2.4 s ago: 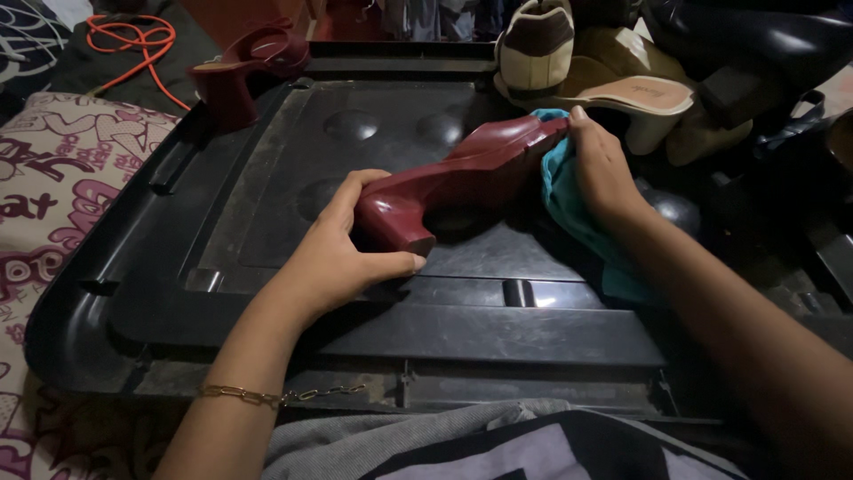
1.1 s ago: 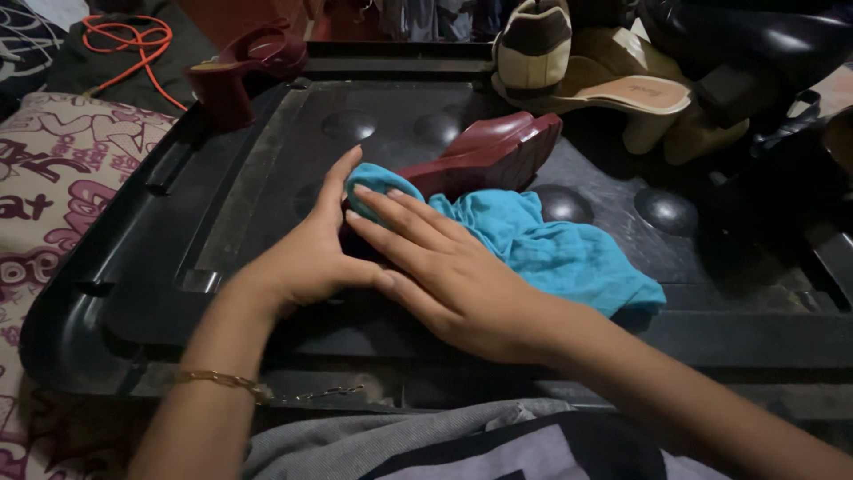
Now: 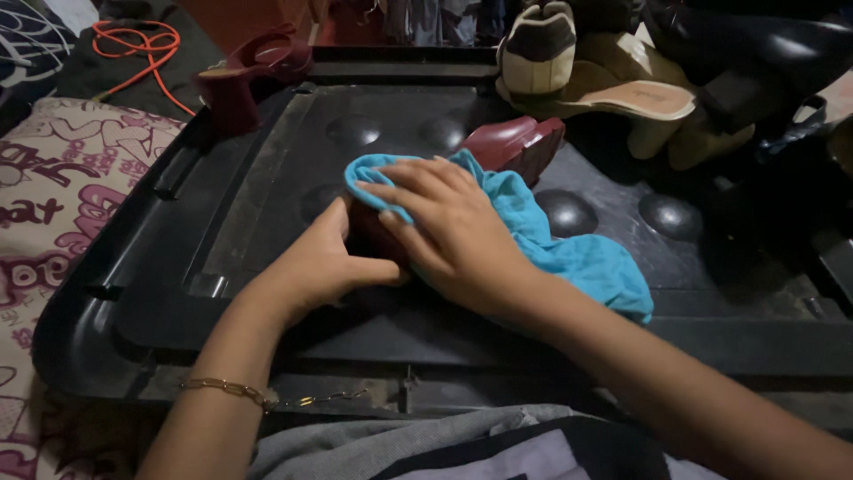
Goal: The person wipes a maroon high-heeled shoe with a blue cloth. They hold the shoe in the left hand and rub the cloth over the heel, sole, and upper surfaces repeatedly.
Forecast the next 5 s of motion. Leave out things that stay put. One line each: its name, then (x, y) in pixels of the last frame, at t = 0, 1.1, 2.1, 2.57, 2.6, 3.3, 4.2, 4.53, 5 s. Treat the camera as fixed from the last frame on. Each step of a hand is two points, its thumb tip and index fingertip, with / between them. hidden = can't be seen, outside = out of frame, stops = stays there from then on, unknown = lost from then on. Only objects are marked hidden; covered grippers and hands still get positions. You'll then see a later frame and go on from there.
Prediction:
maroon high-heeled shoe: (460, 176) (518, 189) (470, 167) (466, 138) (466, 138) (476, 186) (472, 190) (479, 192) (482, 192)
blue cloth: (533, 237) (590, 229) (551, 235) (496, 250) (496, 250) (511, 187) (522, 211) (518, 196) (544, 213)
left hand: (400, 274)/(383, 214) (530, 242)/(518, 147) (513, 238)/(453, 140) (491, 224)/(463, 164) (489, 224)/(457, 167) (530, 232)/(459, 189) (523, 236)/(480, 194) (527, 239)/(466, 207) (532, 240)/(465, 212)
right hand: (391, 225)/(365, 184) (553, 105)/(601, 82) (473, 148)/(475, 147) (484, 221)/(480, 161) (487, 217)/(481, 159) (415, 114)/(438, 136) (418, 139)/(442, 153) (410, 136)/(446, 137) (439, 142)/(442, 143)

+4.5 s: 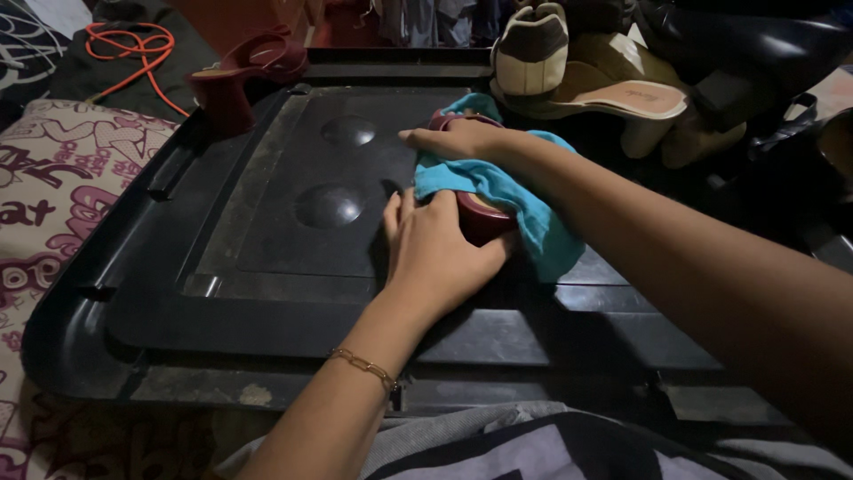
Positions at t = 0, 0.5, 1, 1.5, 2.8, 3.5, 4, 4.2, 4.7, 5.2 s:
maroon high-heeled shoe: (473, 193) (477, 194) (477, 190) (477, 146) (477, 174) (486, 177) (487, 177) (486, 176) (486, 172) (474, 173)
blue cloth: (513, 197) (539, 215) (524, 195) (553, 242) (560, 255) (581, 320) (584, 279) (581, 290) (577, 320) (557, 273)
left hand: (521, 241)/(461, 209) (526, 241)/(460, 214) (526, 233)/(459, 211) (507, 252)/(468, 196) (492, 236)/(461, 180) (522, 244)/(485, 175) (504, 241)/(480, 173) (512, 242)/(475, 176) (523, 245)/(477, 173) (500, 231)/(464, 174)
right hand: (405, 138)/(442, 138) (434, 144)/(438, 145) (426, 139)/(465, 151) (454, 164)/(483, 184) (468, 151)/(486, 183) (529, 221)/(499, 191) (489, 165)/(490, 167) (487, 166)/(488, 180) (539, 216)/(511, 184) (495, 146)/(523, 102)

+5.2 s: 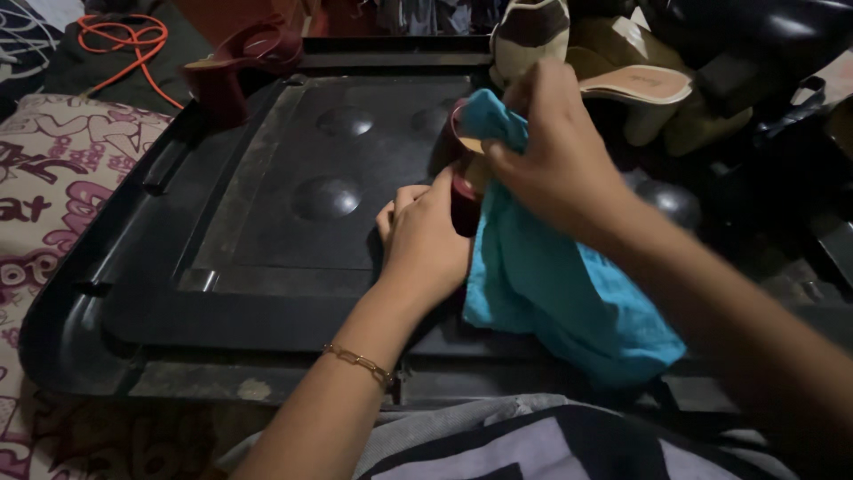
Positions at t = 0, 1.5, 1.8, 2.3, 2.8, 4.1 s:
maroon high-heeled shoe: (469, 167) (483, 163) (479, 172) (485, 169) (487, 167) (443, 188)
blue cloth: (553, 267) (564, 294) (565, 262) (568, 299) (577, 305) (600, 291)
left hand: (496, 225)/(459, 168) (502, 236)/(479, 204) (506, 232)/(468, 179) (500, 244)/(467, 200) (502, 244)/(473, 200) (420, 248)/(395, 165)
right hand: (490, 138)/(518, 93) (498, 203)/(496, 173) (478, 161)/(487, 149) (498, 202)/(483, 183) (499, 204)/(488, 191) (593, 202)/(552, 154)

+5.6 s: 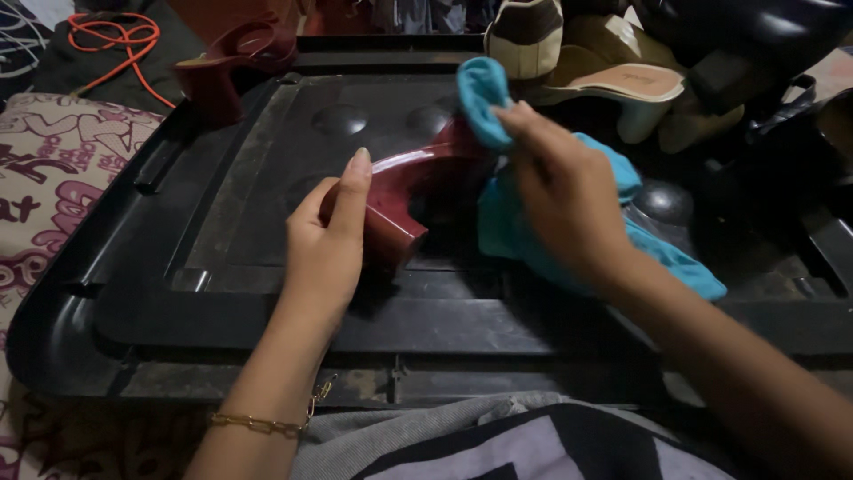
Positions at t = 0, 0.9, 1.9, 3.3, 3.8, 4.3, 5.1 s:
blue cloth: (533, 227) (543, 231) (588, 218) (536, 225) (555, 224) (528, 225) (503, 223)
left hand: (359, 162)/(382, 207) (322, 157)/(366, 192) (328, 153)/(367, 189) (326, 155)/(368, 174) (336, 156)/(372, 190) (333, 153)/(347, 194) (355, 160)/(366, 193)
right hand: (514, 149)/(497, 108) (559, 190)/(542, 122) (467, 186)/(435, 158) (433, 226)/(376, 188) (568, 184)/(538, 130) (513, 165)/(479, 112) (537, 156)/(506, 118)

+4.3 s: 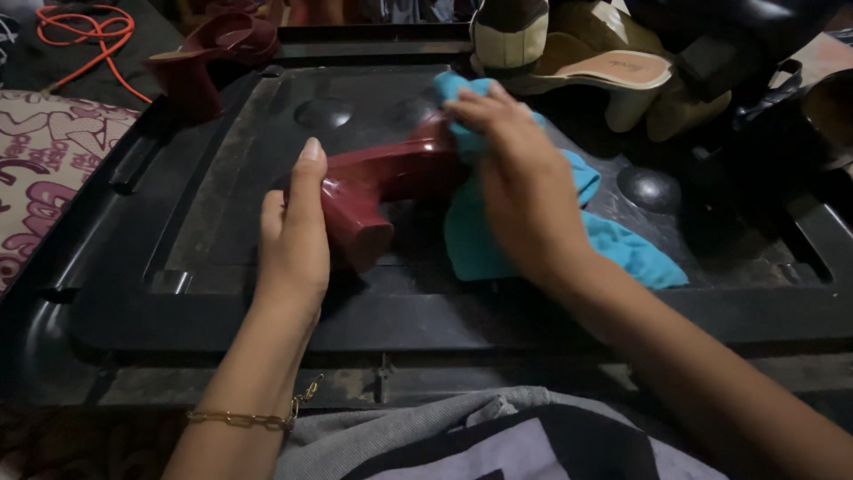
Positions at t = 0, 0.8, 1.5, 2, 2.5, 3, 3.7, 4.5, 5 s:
maroon high-heeled shoe: (413, 171) (412, 168) (420, 170) (413, 170) (431, 179) (449, 161) (437, 171) (439, 167) (429, 178)
blue cloth: (513, 220) (489, 218) (523, 210) (507, 204) (553, 219) (528, 217) (639, 146) (567, 201) (600, 187)
left hand: (309, 149)/(328, 191) (333, 156)/(349, 191) (326, 159)/(340, 191) (336, 159)/(347, 192) (416, 222)/(358, 165) (399, 243)/(329, 125) (411, 236)/(354, 164) (393, 241)/(336, 163) (402, 232)/(338, 156)
right hand: (497, 158)/(460, 104) (522, 148)/(489, 110) (404, 209)/(353, 158) (534, 157)/(523, 93) (413, 169)/(373, 132) (402, 222)/(351, 154) (536, 21)/outside (415, 194)/(397, 177) (498, 134)/(461, 107)

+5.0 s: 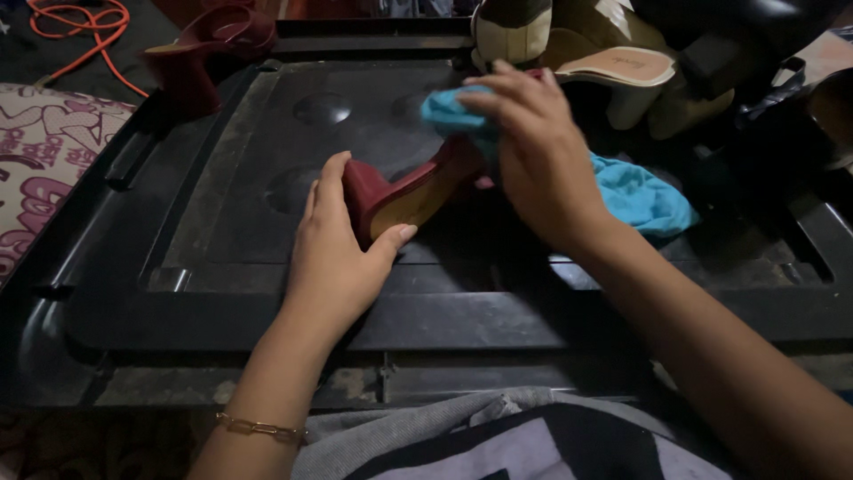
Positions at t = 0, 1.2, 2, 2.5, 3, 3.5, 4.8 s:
maroon high-heeled shoe: (433, 176) (456, 157) (443, 185) (467, 152) (462, 157) (430, 196) (439, 183)
blue cloth: (606, 187) (549, 207) (567, 180) (549, 213) (550, 219) (597, 218) (575, 160)
left hand: (406, 231)/(341, 154) (392, 235)/(339, 154) (416, 263)/(356, 180) (418, 271)/(298, 132) (399, 258)/(281, 128) (412, 263)/(371, 174) (407, 259)/(364, 182)
right hand: (503, 132)/(466, 104) (420, 215)/(371, 185) (502, 91)/(498, 57) (371, 193)/(349, 171) (383, 260)/(363, 235) (452, 177)/(442, 164) (546, 39)/(546, 26)

